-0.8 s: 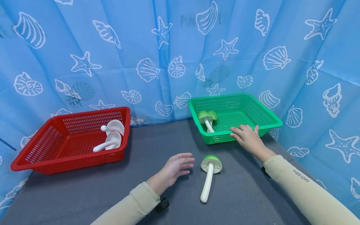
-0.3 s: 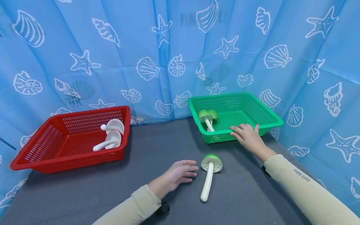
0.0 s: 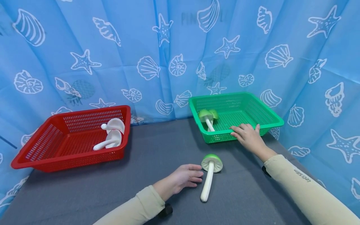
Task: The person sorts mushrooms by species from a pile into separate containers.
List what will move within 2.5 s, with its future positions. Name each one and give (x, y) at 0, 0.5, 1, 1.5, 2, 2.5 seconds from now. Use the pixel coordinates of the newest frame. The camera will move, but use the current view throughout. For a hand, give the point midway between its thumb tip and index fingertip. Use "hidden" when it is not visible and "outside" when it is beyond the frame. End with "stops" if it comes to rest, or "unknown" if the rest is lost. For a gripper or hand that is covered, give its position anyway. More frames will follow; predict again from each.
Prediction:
green-capped mushroom with long white stem: (210, 173) (210, 173) (208, 165) (210, 138) (212, 117) (214, 108)
left hand: (206, 172) (213, 176) (213, 169) (213, 143) (217, 120) (217, 110)

